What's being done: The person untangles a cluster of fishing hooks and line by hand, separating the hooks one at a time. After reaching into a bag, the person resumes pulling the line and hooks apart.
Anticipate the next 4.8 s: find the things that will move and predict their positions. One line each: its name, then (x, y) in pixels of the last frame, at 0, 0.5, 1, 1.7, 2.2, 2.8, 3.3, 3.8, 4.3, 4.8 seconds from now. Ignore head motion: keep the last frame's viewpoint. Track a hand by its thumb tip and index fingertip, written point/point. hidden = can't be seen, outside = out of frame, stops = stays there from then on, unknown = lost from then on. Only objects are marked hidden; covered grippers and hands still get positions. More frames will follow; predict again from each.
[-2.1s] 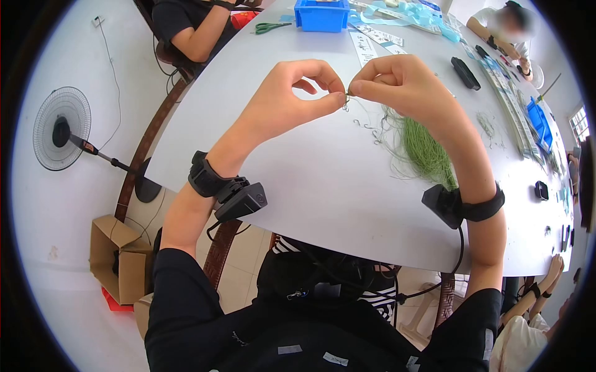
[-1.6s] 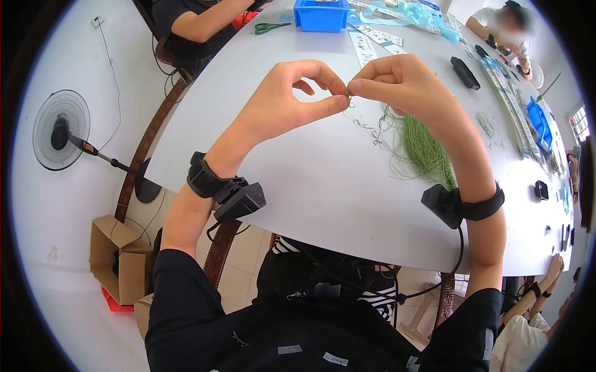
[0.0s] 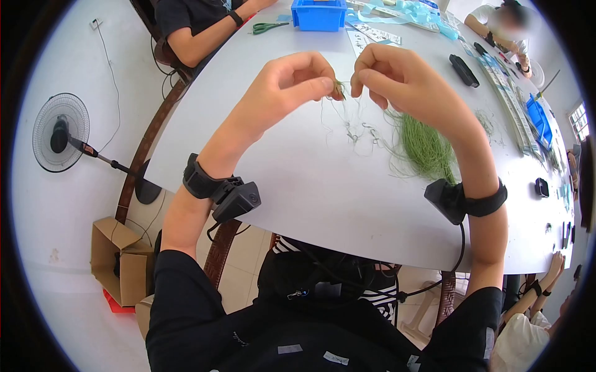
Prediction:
tangled fishing hooks and green line: (343, 100) (334, 98) (344, 93) (349, 95) (351, 92) (360, 80) (346, 85) (347, 88) (346, 89) (342, 83)
left hand: (331, 82)/(328, 90) (314, 56)/(320, 70) (289, 41)/(295, 51) (281, 34)/(291, 44) (279, 34)/(281, 47) (320, 64)/(315, 62) (346, 95)/(338, 88) (345, 97)/(334, 95) (341, 94)/(329, 91) (334, 83)/(324, 81)
right hand: (363, 81)/(358, 84) (347, 89)/(350, 90) (371, 76)/(379, 94) (400, 56)/(394, 68) (392, 92)/(397, 94) (380, 62)/(374, 72) (362, 66)/(358, 77) (360, 86)/(358, 84) (360, 88)/(361, 88) (362, 88)/(368, 91)

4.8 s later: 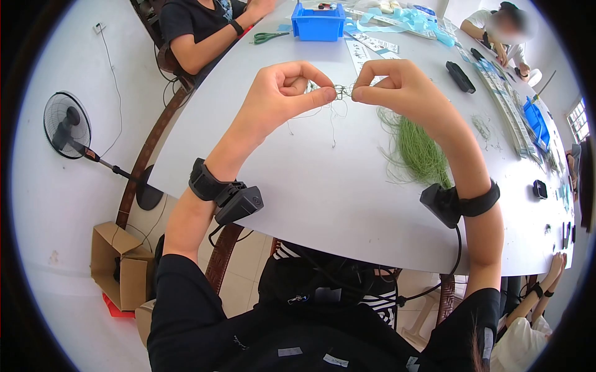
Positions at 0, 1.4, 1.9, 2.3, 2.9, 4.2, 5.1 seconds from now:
tangled fishing hooks and green line: (340, 93) (333, 101) (342, 99) (337, 107) (338, 90) (342, 92) (312, 72)
left hand: (332, 94)/(323, 92) (329, 88)/(323, 93) (332, 91)/(323, 96) (329, 92)/(316, 94) (333, 90)/(324, 92) (328, 83)/(319, 88) (299, 59)/(296, 68)
right hand: (359, 98)/(364, 100) (348, 96)/(346, 96) (352, 92)/(354, 97) (356, 101)/(358, 102) (371, 65)/(363, 74) (358, 72)/(359, 76) (395, 53)/(391, 60)

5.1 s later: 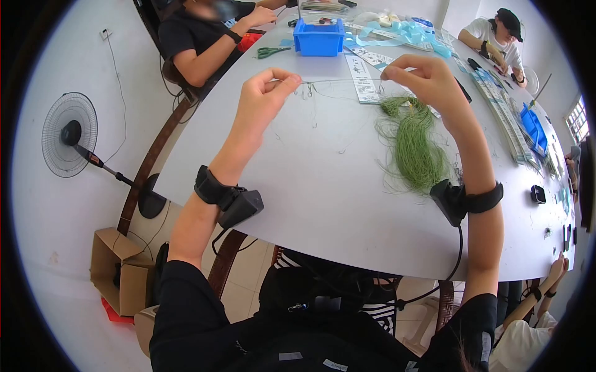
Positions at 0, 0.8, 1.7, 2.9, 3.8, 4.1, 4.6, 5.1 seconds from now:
tangled fishing hooks and green line: (312, 89) (321, 89) (364, 147) (331, 148) (324, 142) stops
left hand: (299, 77)/(297, 85) (256, 65)/(262, 74) (367, 97)/(369, 91) (338, 81)/(337, 94) (330, 75)/(327, 91) (329, 76)/(325, 90) stops
right hand: (388, 70)/(386, 76) (420, 43)/(416, 50) (368, 43)/(364, 56) (355, 79)/(362, 74) (340, 76)/(341, 75) (339, 76)/(338, 71) (341, 75)/(340, 72) (339, 67)/(336, 70)

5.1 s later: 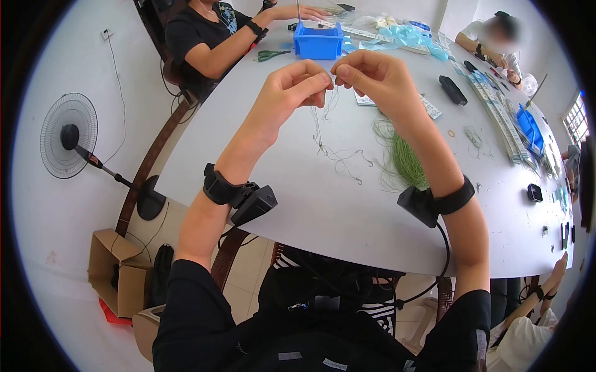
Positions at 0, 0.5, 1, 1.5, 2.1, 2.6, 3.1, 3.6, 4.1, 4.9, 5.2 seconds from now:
tangled fishing hooks and green line: (321, 139) (322, 138) (319, 140) (315, 141) (315, 141) (319, 144) (329, 138) (336, 106) (337, 95) (309, 81) (279, 71)
left hand: (327, 74)/(325, 87) (326, 75)/(324, 87) (324, 76)/(326, 85) (316, 72)/(317, 83) (325, 79)/(325, 89) (329, 84)/(333, 87) (306, 66)/(316, 74) (277, 63)/(285, 67) (266, 65)/(271, 69) (245, 65)/(252, 61) (229, 65)/(234, 62)
right hand: (339, 70)/(336, 72) (336, 72)/(333, 73) (334, 76)/(333, 76) (363, 75)/(351, 53) (341, 77)/(339, 77) (343, 79)/(345, 79) (355, 64)/(352, 78) (384, 61)/(378, 78) (407, 46)/(397, 56) (451, 26)/outside (493, 30)/(453, 2)

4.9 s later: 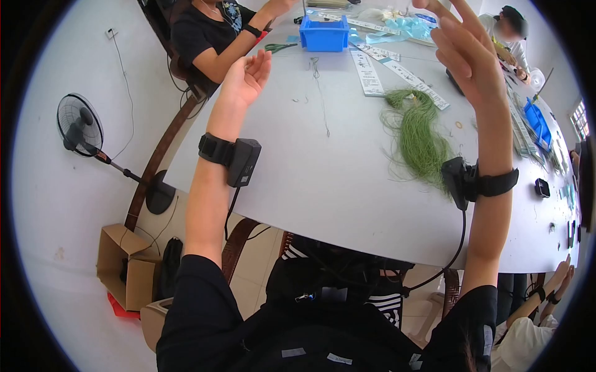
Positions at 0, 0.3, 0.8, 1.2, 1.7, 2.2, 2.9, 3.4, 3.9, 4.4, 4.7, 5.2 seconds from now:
tangled fishing hooks and green line: (315, 71) (285, 62) (283, 113) (296, 116) (306, 116) (299, 116) (302, 116) stops
left hand: (252, 58)/(259, 53) (236, 58)/(241, 55) (241, 63)/(246, 68) (290, 74)/(289, 75) (353, 88)/(348, 96) (321, 138)/(317, 136) (308, 59)/(304, 75) (290, 55)/(276, 68) (326, 88)/(321, 86) (331, 86)/(322, 89) (332, 90)/(323, 93) (335, 104)/(327, 104)
right hand: (451, 13)/outside (492, 16)/outside (407, 65)/(388, 73) (395, 100)/(362, 92) (393, 87)/(363, 74) (397, 91)/(365, 83) (330, 118)/(323, 133) (339, 95)/(337, 115) (347, 91)/(345, 104) (349, 87)/(346, 93) stops

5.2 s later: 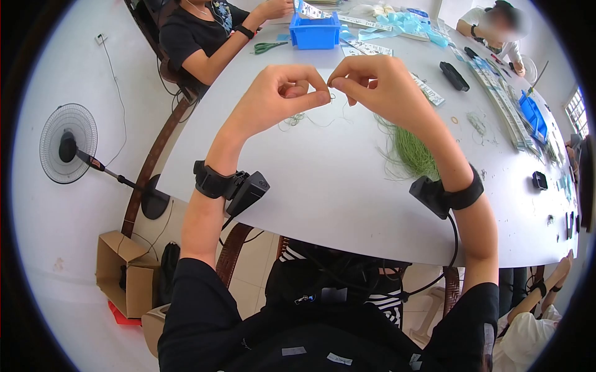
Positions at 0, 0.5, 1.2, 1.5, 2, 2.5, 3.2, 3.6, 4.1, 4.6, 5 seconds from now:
tangled fishing hooks and green line: (296, 119) (294, 118) (311, 96) (317, 96) (324, 95) (320, 93) (303, 88) (309, 80) (311, 79) (315, 83) (319, 84)
left hand: (328, 103)/(320, 104) (288, 86)/(292, 88) (305, 88)/(299, 86) (309, 82)/(301, 80) (312, 81)/(307, 79) (299, 66)/(293, 71) (288, 62)/(288, 68) (276, 50)/(283, 52) (287, 53)/(296, 53) (300, 61)/(300, 55) (316, 74)/(317, 74)
right hand: (341, 85)/(340, 88) (359, 113)/(356, 115) (317, 92)/(316, 96) (325, 82)/(324, 86) (335, 75)/(333, 80) (342, 57)/(339, 76) (355, 47)/(349, 60) (355, 48)/(347, 58) (355, 45)/(352, 57) (331, 78)/(331, 75) (327, 76)/(333, 79)

